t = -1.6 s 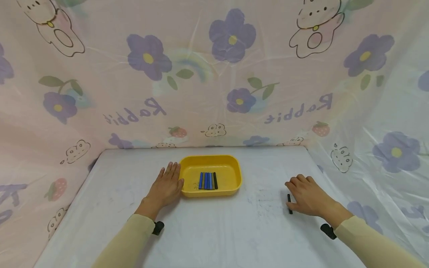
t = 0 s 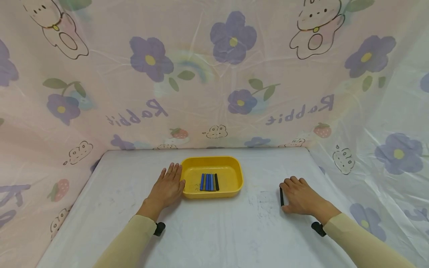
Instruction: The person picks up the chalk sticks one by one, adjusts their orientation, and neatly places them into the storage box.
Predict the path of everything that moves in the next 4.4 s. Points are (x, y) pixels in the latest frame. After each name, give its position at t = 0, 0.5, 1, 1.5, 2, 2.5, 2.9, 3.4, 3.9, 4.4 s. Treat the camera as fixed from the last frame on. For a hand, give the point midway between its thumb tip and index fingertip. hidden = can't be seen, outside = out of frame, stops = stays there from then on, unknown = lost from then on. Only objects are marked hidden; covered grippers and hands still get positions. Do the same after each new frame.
black chalk stick: (282, 197) (267, 182) (249, 172) (240, 171) (232, 170) (224, 176) (221, 179) (219, 181) (218, 181) hidden
right hand: (285, 198) (270, 185) (253, 176) (244, 175) (236, 174) (227, 179) (223, 183) stops

